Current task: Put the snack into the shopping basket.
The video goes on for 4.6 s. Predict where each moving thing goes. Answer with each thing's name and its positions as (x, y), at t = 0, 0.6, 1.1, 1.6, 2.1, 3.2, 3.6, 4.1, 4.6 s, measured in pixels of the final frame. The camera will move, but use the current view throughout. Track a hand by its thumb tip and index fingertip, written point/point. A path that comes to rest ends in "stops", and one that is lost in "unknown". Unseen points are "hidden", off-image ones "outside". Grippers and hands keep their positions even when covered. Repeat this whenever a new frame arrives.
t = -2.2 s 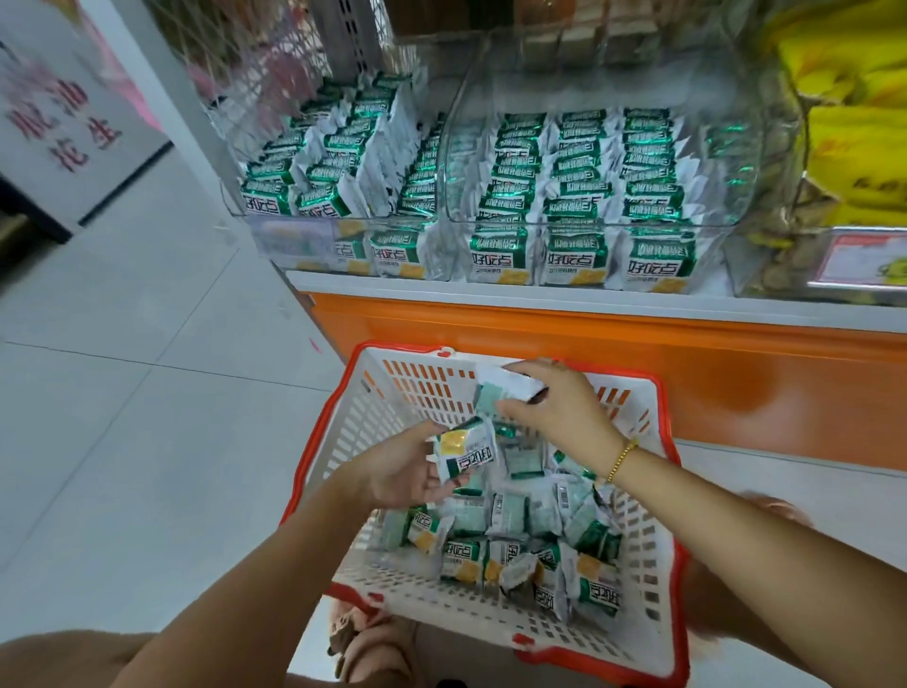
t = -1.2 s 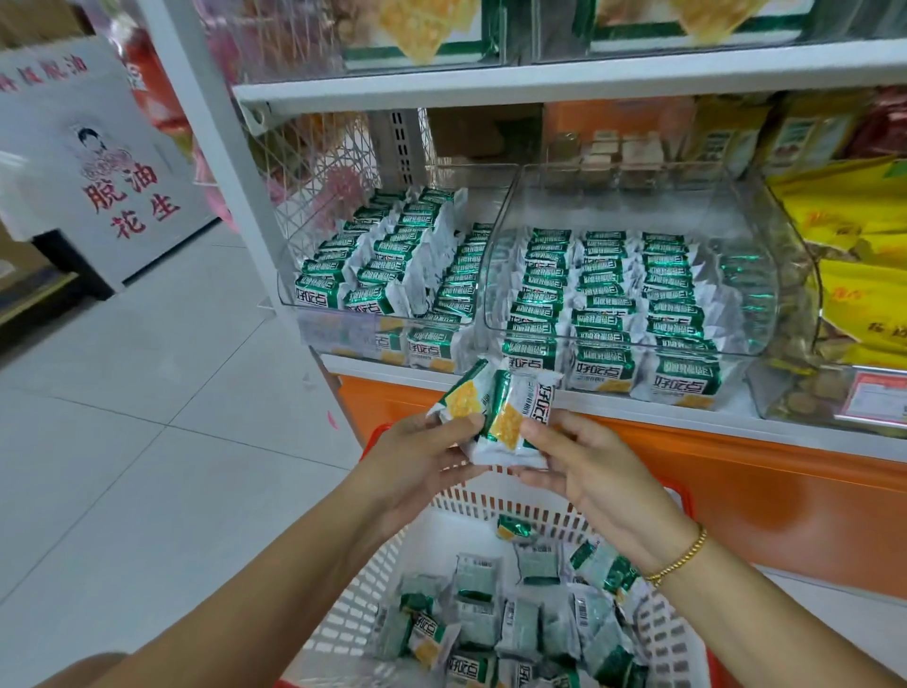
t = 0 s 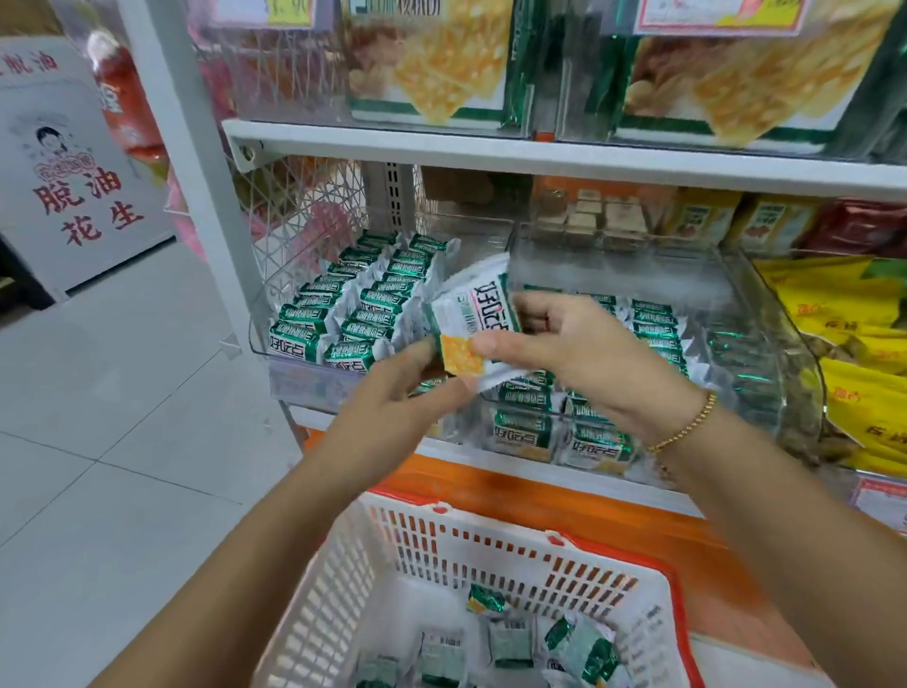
green and white snack packet: (475, 323) (458, 248) (470, 265) stops
green and white snack packet: hidden hidden hidden hidden hidden outside (474, 632) (470, 596) (437, 313)
green and white snack packet: hidden hidden hidden hidden hidden outside (511, 645) (504, 617) (433, 347)
left hand: (483, 375)/(493, 340) (392, 369)/(369, 313) (388, 365)/(369, 306) (379, 404)/(378, 384) (426, 661)/(418, 653) outside (484, 618)/(495, 624) (502, 647)/(504, 578) (430, 390)/(396, 329)
right hand: (465, 346)/(463, 314) (461, 251)/(469, 253) (481, 250)/(477, 223) (459, 241)/(469, 247) (518, 630)/(534, 621) outside (506, 643)/(499, 602) (497, 648)/(472, 514) (416, 380)/(420, 296)

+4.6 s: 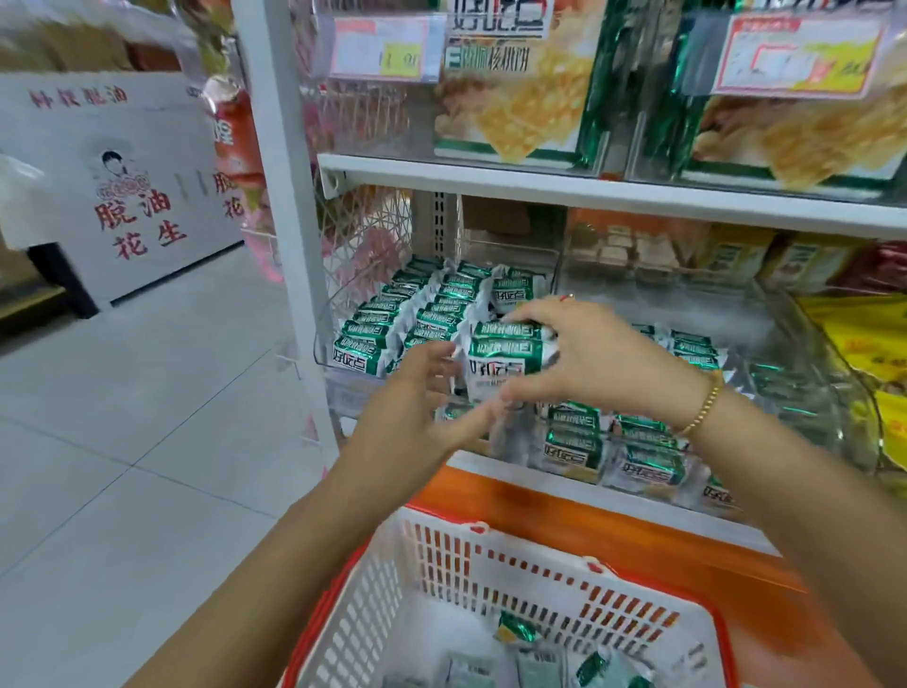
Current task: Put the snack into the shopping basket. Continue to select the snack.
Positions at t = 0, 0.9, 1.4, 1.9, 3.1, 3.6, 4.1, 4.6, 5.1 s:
green and white snack packet: (506, 363) (509, 305) (504, 309) (510, 316) (510, 316) (510, 316) (510, 316) (510, 316) hidden
green and white snack packet: outside outside outside outside outside outside (496, 686) (544, 597) (474, 369)
green and white snack packet: outside outside outside outside outside outside outside (568, 591) (504, 360)
left hand: (505, 402)/(468, 345) (470, 384)/(457, 330) (467, 401)/(458, 349) (499, 536)/(475, 549) outside outside (495, 663)/(498, 670) (589, 605)/(559, 571) (493, 367)/(496, 368)
right hand: (489, 392)/(488, 316) (515, 319)/(520, 293) (509, 312)/(517, 308) (500, 506)/(533, 517) outside outside outside/(525, 679) (558, 575)/(552, 529) (489, 383)/(502, 353)

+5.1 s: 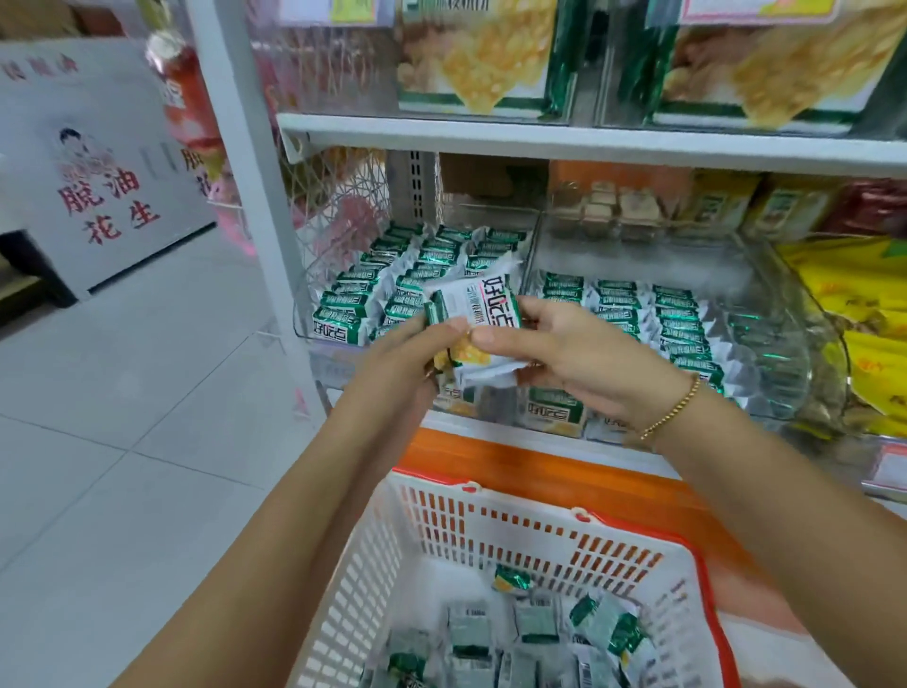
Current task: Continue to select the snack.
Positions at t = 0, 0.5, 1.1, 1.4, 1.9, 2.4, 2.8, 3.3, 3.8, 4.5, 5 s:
green and white snack packet: (482, 319) (475, 263) (480, 296) stops
green and white snack packet: outside outside outside outside outside outside outside (431, 672) (438, 645) (496, 513) (475, 385)
green and white snack packet: outside outside outside outside outside outside outside outside (519, 625) (523, 507) (512, 383)
left hand: (470, 326)/(475, 328) (442, 336)/(424, 301) (438, 334)/(425, 300) (439, 337)/(426, 300) (482, 485)/(457, 514) (409, 684)/outside outside (429, 653)/(426, 670) (444, 637)/(449, 652) (521, 528)/(516, 515) (522, 393)/(508, 381)
right hand: (463, 340)/(482, 314) (467, 276)/(493, 268) (489, 307)/(484, 269) (497, 284)/(493, 289) (508, 559)/(527, 556) outside outside outside (524, 641)/(528, 620) (542, 531)/(540, 509) (512, 407)/(497, 377)

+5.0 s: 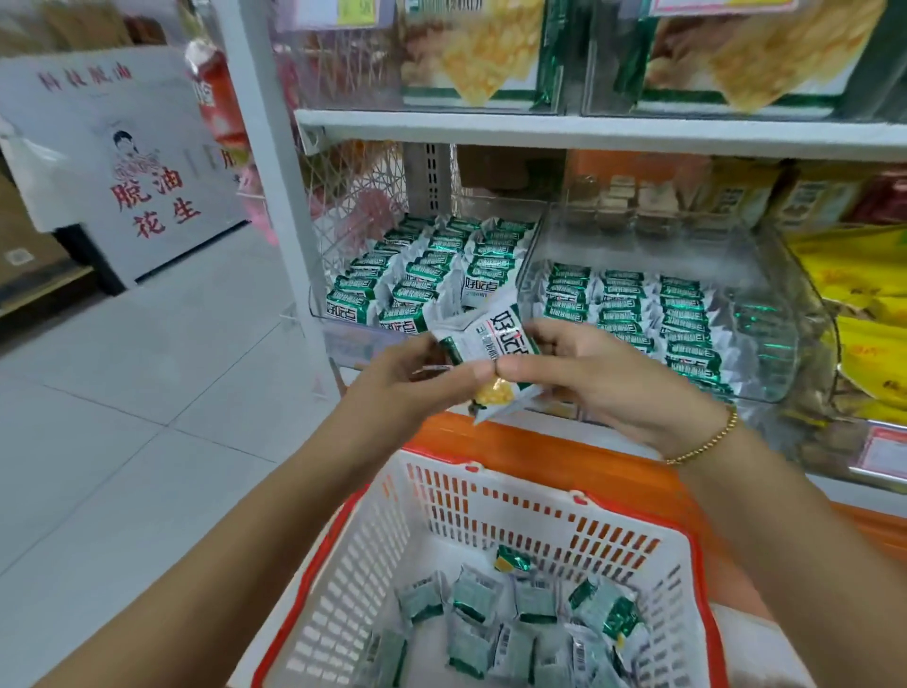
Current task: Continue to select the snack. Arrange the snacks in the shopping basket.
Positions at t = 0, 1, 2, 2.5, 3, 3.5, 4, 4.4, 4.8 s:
green and white snack packet: (495, 355) (474, 286) (478, 317) stops
green and white snack packet: (469, 647) (469, 647) (469, 647) (469, 647) (475, 646) (459, 608) (491, 531) (492, 495) (463, 463)
green and white snack packet: (553, 661) (553, 661) (553, 661) (553, 661) (553, 665) (535, 587) (545, 484) (541, 472) (536, 472)
left hand: (498, 359)/(492, 353) (457, 358)/(450, 283) (430, 348)/(431, 337) (442, 583)/(435, 588) (474, 662)/(488, 617) (466, 622)/(448, 598) (482, 523)/(499, 512) (488, 488)/(501, 491) (464, 453)/(473, 456)
right hand: (489, 373)/(486, 351) (473, 295)/(490, 264) (462, 316)/(475, 323) (558, 625)/(561, 633) (556, 653)/(547, 627) (536, 578)/(541, 577) (562, 488)/(539, 486) (550, 480)/(525, 478) (538, 493)/(532, 471)

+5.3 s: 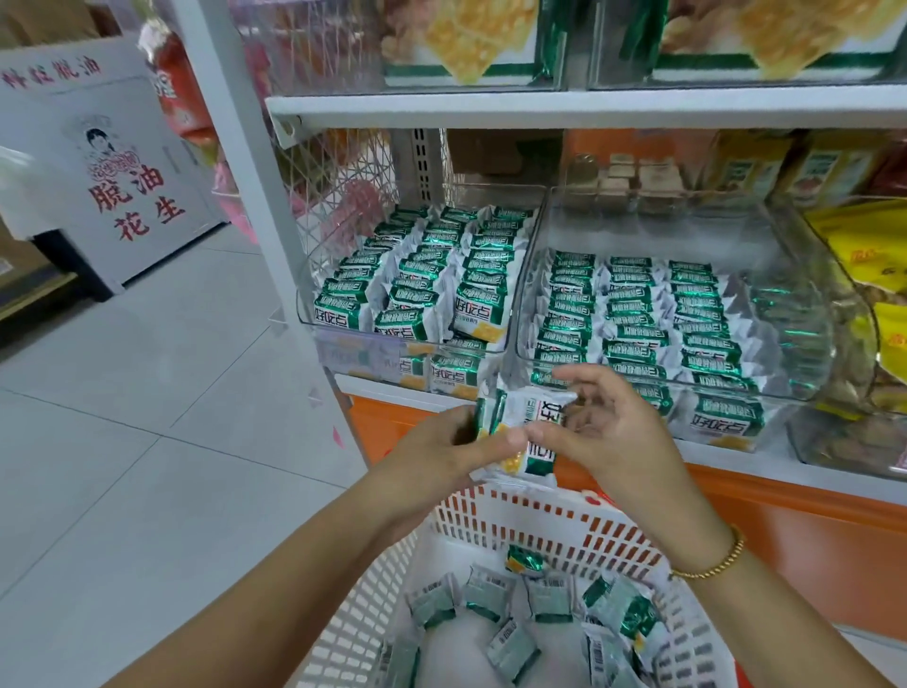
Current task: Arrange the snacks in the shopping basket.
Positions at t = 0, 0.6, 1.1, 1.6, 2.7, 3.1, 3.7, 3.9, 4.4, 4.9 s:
green and white snack packet: (496, 426) (464, 285) hidden hidden hidden hidden hidden hidden hidden hidden
green and white snack packet: (530, 431) (440, 241) (458, 298) (459, 315) (464, 337) stops
green and white snack packet: outside outside outside outside outside outside outside outside outside (517, 555)
green and white snack packet: hidden hidden hidden hidden hidden outside outside outside (590, 669) (564, 521)
left hand: (534, 422)/(527, 418) (416, 285)/(430, 284) (399, 321)/(407, 274) (386, 331)/(401, 272) (442, 360)/(434, 283) (431, 415)/(434, 377) outside outside outside (519, 576)/(520, 579)
right hand: (528, 427)/(545, 372) (430, 257)/(481, 261) (447, 303)/(464, 286) (450, 335)/(462, 291) (428, 345)/(439, 279) (446, 399)/(439, 359) outside/(615, 673) outside/(607, 673) (609, 671)/(618, 674) (570, 545)/(568, 509)

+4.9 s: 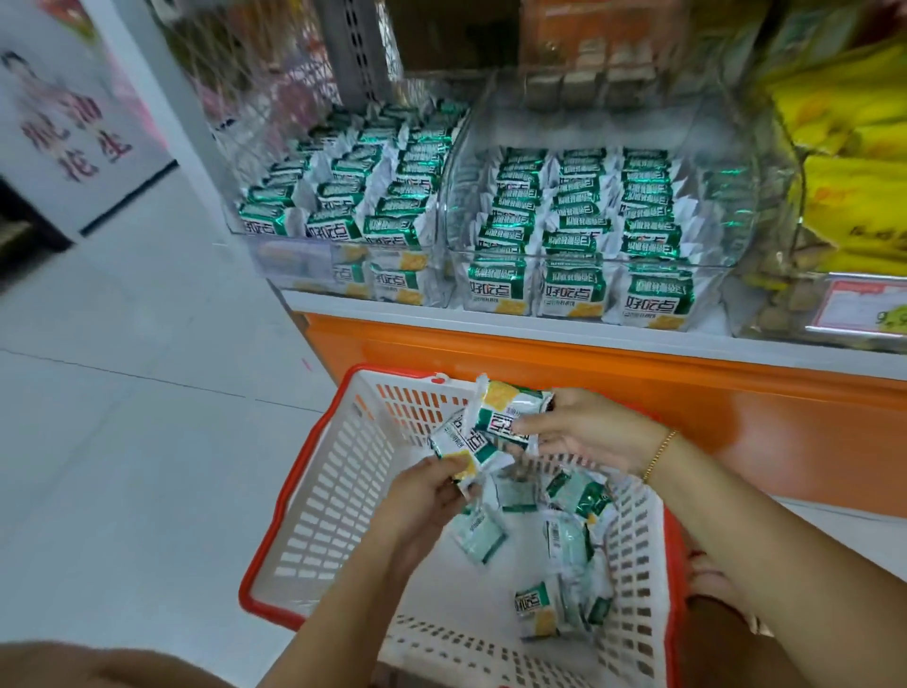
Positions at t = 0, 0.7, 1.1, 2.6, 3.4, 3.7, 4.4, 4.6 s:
green and white snack packet: (469, 448) (444, 354) (483, 161) hidden hidden hidden hidden hidden
green and white snack packet: (510, 413) (476, 351) (523, 174) (527, 131) stops
green and white snack packet: (479, 533) (479, 533) (479, 533) (479, 533) (488, 532) (494, 526) (480, 439) (451, 418)
green and white snack packet: (565, 539) (565, 539) (565, 539) (565, 539) (559, 533) (556, 528) (473, 402) (453, 384)
left hand: (468, 464)/(469, 466) (473, 343)/(464, 339) (478, 197)/(489, 186) (479, 411)/(458, 424) (492, 541)/(471, 512) (501, 531)/(495, 538) (476, 437)/(493, 409) (463, 428)/(461, 411)
right hand: (509, 430)/(517, 404) (473, 340)/(482, 320) (495, 174)/(507, 183) (497, 413)/(520, 410) (573, 535)/(554, 516) (576, 543)/(573, 545) (483, 433)/(481, 391) (463, 441)/(460, 380)

